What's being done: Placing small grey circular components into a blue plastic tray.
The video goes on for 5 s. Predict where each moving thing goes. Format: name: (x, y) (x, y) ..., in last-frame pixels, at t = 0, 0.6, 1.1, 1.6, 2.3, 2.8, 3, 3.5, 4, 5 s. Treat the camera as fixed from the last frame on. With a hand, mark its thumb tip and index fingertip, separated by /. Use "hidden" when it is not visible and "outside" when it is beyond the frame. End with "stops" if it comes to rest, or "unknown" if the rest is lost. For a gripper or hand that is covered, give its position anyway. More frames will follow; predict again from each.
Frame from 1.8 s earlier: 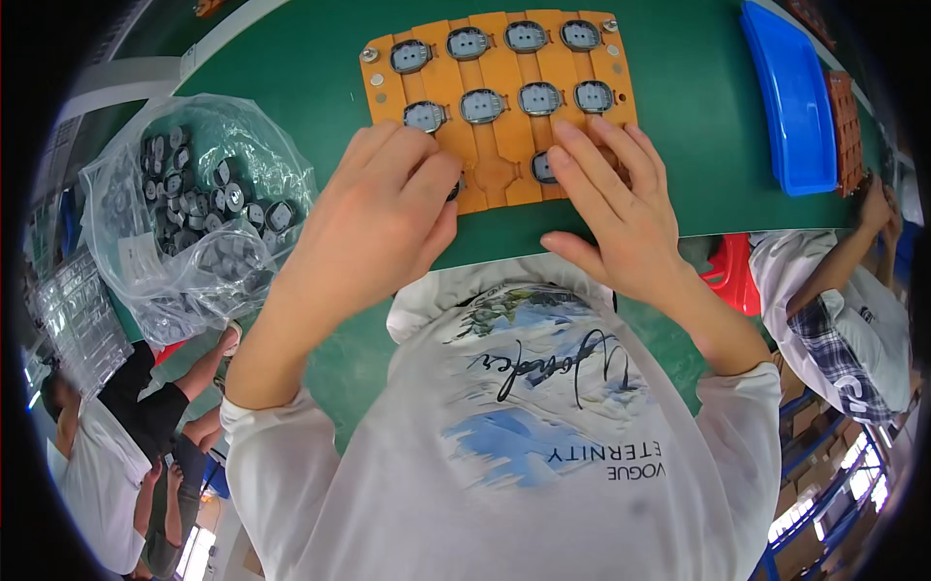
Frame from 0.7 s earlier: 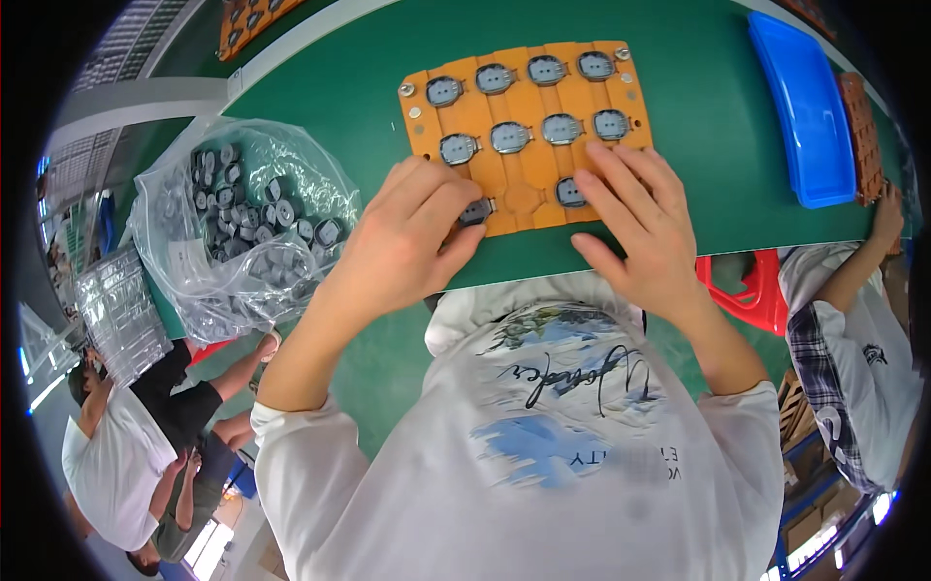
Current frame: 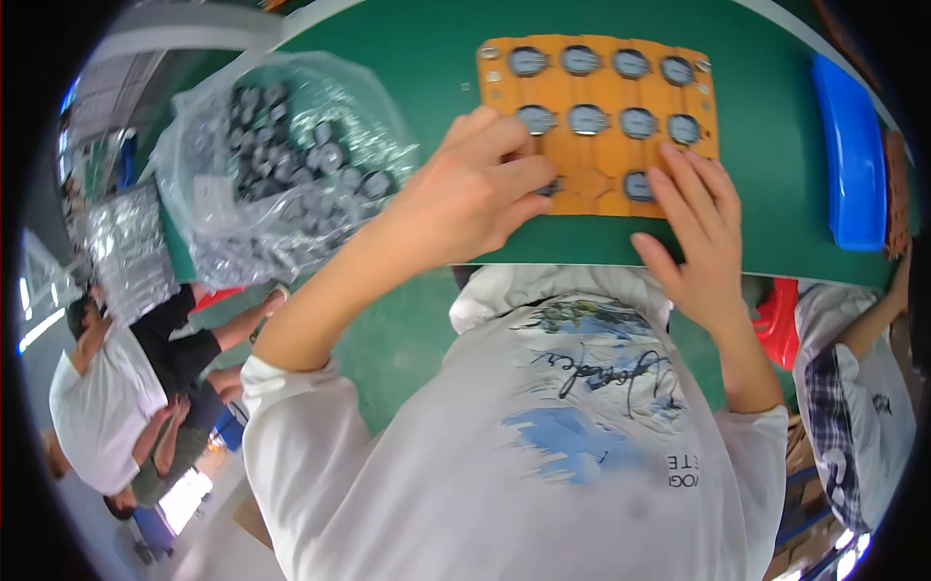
orange fixture plate: (596, 125) (596, 125) (596, 125) (596, 125) (596, 125) (596, 125) (600, 130) outside outside outside
blue plastic tray: (851, 153) (851, 153) (851, 153) (851, 153) (851, 153) (851, 153) (851, 153) (851, 153) (851, 153) (883, 137)
grey circular component: (547, 186) (542, 185) (537, 183) (537, 183) (537, 183) (537, 183) (534, 183) (452, 51) hidden hidden
grey circular component: hidden hidden (349, 147) (578, 186) (580, 183) (577, 185) (577, 184) (494, 51) hidden hidden
grey circular component: hidden hidden (715, 55) (741, 177) (676, 189) (675, 191) (674, 188) hidden hidden hidden
left hand: (531, 204)/(545, 179) (365, 200)/(350, 165) (360, 166)/(357, 132) (571, 209)/(588, 174) (567, 206)/(588, 176) (530, 231)/(473, 121) (528, 223)/(476, 119) (457, 93)/(398, 6) outside (338, 98)/(272, 78)
right hand: (651, 233)/(655, 169) (379, 195)/(366, 176) (714, 82)/(694, 25) (743, 193)/(752, 157) (688, 203)/(684, 174) (682, 218)/(679, 170) (681, 215)/(676, 165) outside outside (874, 174)/(885, 178)

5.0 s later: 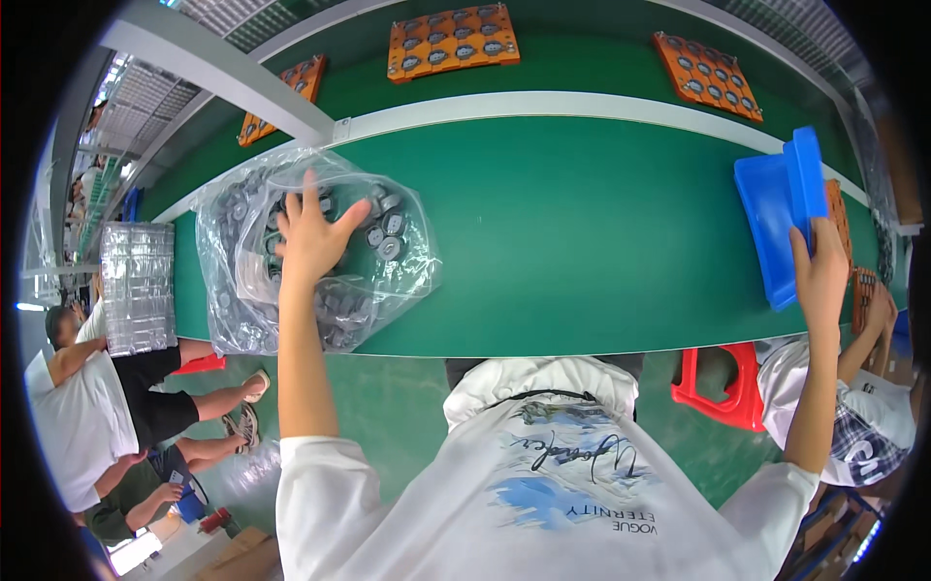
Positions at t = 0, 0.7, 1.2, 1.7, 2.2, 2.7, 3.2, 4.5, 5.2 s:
blue plastic tray: (804, 196) (571, 242) (585, 267) stops
grey circular component: hidden hidden hidden hidden hidden hidden (519, 273) (522, 207) hidden
left hand: (367, 208)/(309, 175) (397, 218)/(383, 212) (526, 225)/(541, 197) (525, 258)/(533, 238) (530, 261)/(532, 230) (529, 241)/(534, 217) (526, 282)/(524, 246) (520, 217)/(519, 191) (577, 248)/(584, 238)
right hand: (799, 231)/(810, 229) (578, 336)/(592, 302) (622, 268)/(625, 226) (600, 261)/(577, 223) (566, 253)/(553, 228) (575, 248)/(561, 222) (578, 254)/(555, 233) (583, 207)/(580, 194) (656, 253)/(668, 239)

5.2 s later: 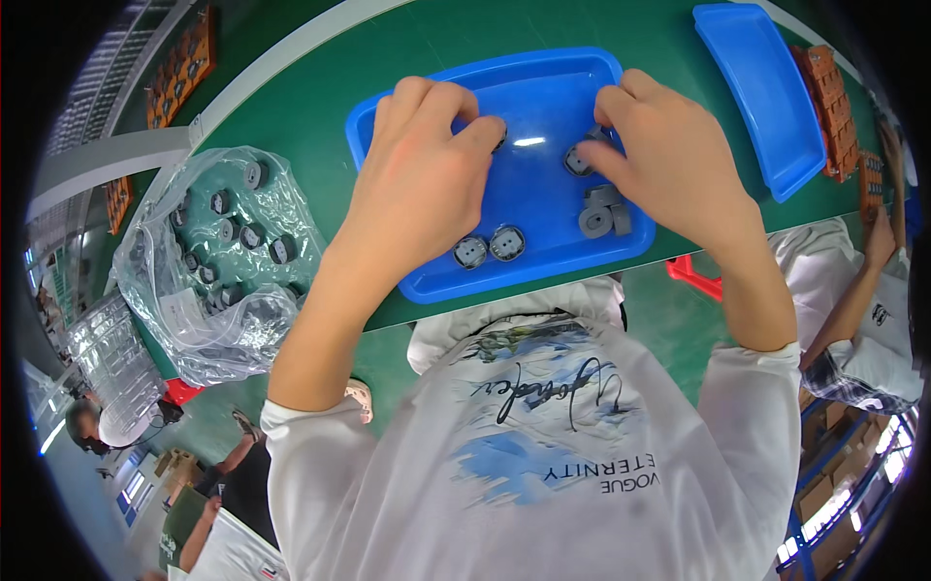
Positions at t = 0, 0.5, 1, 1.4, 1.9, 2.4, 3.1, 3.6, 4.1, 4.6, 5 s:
grey circular component: hidden (532, 125) (524, 108) (488, 97) (494, 93) hidden hidden (501, 105) (485, 106) (469, 107) (469, 107)
grey circular component: (579, 160) (516, 152) (501, 197) (501, 197) (528, 168) (550, 145) (551, 106) (535, 97) (508, 100) stops
grey circular component: hidden hidden hidden hidden hidden (584, 129) (584, 108) (571, 96) (536, 98) (540, 96) (544, 95)
left hand: (481, 158)/(487, 142) (487, 164)/(480, 139) (459, 120)/(463, 100) (457, 123)/(459, 102) (525, 174)/(523, 150) (531, 134)/(534, 117) (538, 133)/(546, 118) (502, 121)/(507, 88) (501, 120)/(500, 92) (408, 151)/(397, 93) (418, 145)/(410, 79)
right hand: (599, 139)/(612, 118) (530, 135)/(542, 112) (547, 121)/(544, 100) (510, 111)/(508, 97) (598, 188)/(588, 152) (584, 142)/(591, 115) (592, 127)/(590, 102) (576, 111)/(570, 89) (552, 115)/(545, 94) (514, 120)/(500, 89) (617, 91)/(596, 44)

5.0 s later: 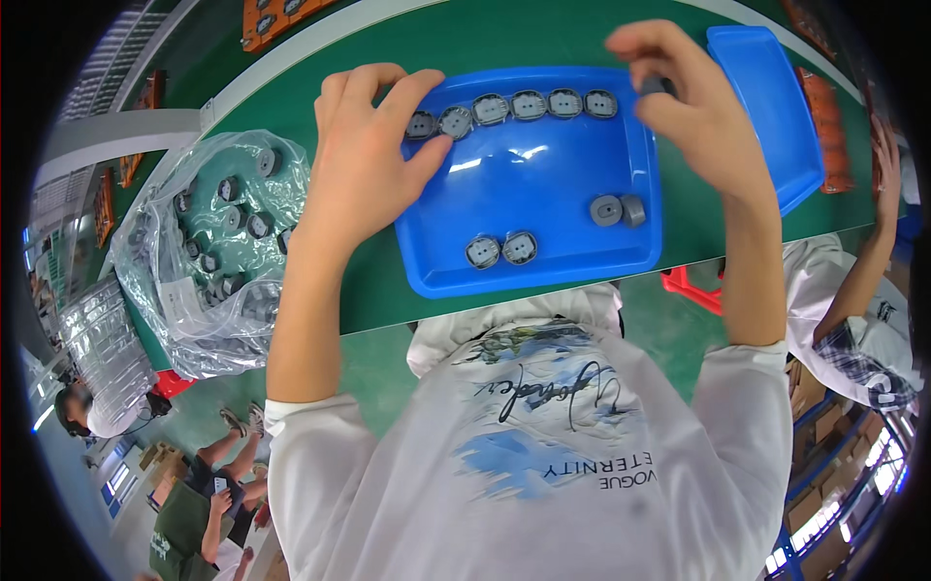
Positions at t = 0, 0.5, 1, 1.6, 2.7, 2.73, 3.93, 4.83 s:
grey circular component: (658, 87) (710, 153) (717, 166) (707, 162) (491, 192) (482, 194) (445, 163) (438, 159)
left hand: (438, 143)/(438, 77) (455, 137)/(447, 105) (448, 135)/(451, 120) (473, 143)/(485, 87) (380, 104)/(371, 87) (382, 104)/(373, 85) (434, 181)/(446, 158) (434, 179)/(430, 162)
right hand: (635, 104)/(619, 58) (690, 144)/(696, 122) (703, 168)/(712, 136) (705, 177)/(718, 143) (499, 227)/(503, 200) (492, 227)/(497, 199) (628, 193)/(628, 156) (544, 192)/(520, 175)

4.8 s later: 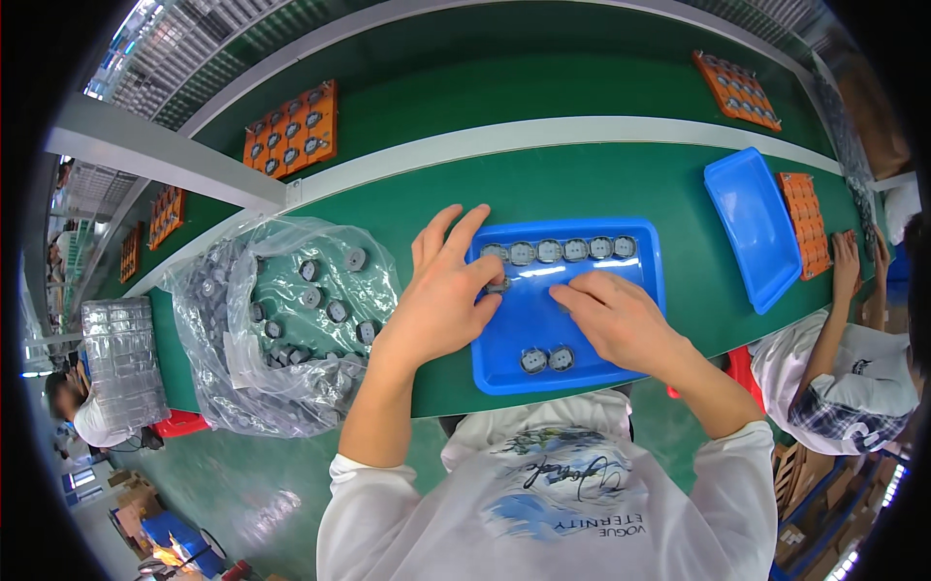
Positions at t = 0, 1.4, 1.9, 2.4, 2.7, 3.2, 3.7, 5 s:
grey circular component: (534, 360) (534, 360) (534, 360) (517, 333) (507, 317) (502, 310) (500, 308) hidden
grey circular component: (560, 359) (560, 359) (560, 359) (547, 351) (558, 315) (544, 315) (532, 308) hidden
left hand: (490, 298)/(490, 285) (492, 292)/(493, 282) (489, 299)/(492, 283) (522, 396)/(529, 364) (514, 384)/(504, 333) (524, 373)/(504, 334) (508, 331)/(496, 326) (460, 337)/(455, 324)
right hand: (575, 314)/(559, 301) (548, 299)/(539, 291) (546, 296)/(537, 285) (561, 356)/(555, 338) (556, 331)/(563, 316) (552, 331)/(546, 318) (555, 324)/(545, 315) (412, 280)/(383, 268)

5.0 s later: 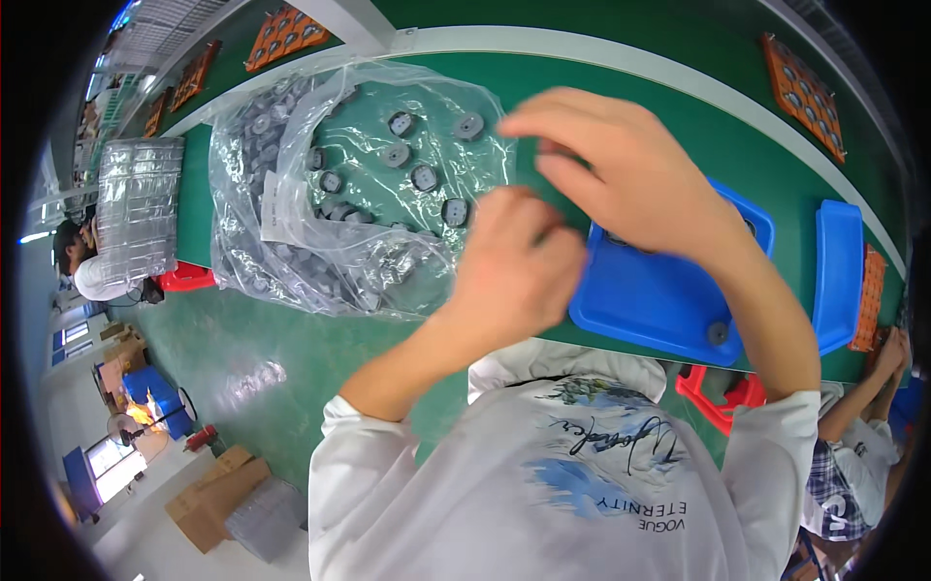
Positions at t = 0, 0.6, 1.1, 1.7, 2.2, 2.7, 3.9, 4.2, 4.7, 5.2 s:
grey circular component: hidden hidden (737, 165) (767, 286) (765, 296) (716, 275) stops
grey circular component: hidden hidden (759, 211) (777, 318) (778, 319) hidden hidden hidden hidden (798, 435)
grey circular component: hidden (372, 166) (392, 148) (627, 298) (652, 303) (645, 265) (594, 285) (598, 299) (589, 289) (572, 273)
left hand: (564, 252)/(566, 236) (386, 180)/(385, 152) (403, 152)/(395, 130) (612, 303)/(623, 288) (644, 307)/(637, 300) (646, 282)/(656, 259) (578, 301)/(586, 271) (586, 295)/(599, 275) (576, 305)/(585, 290) (572, 287)/(582, 266)
right hand: (546, 169)/(517, 143) (403, 119)/(407, 110) (728, 154)/(701, 135) (754, 301)/(770, 270) (755, 310)/(768, 284) (700, 297)/(714, 265) (652, 313)/(654, 272) (761, 534)/(788, 503) unknown

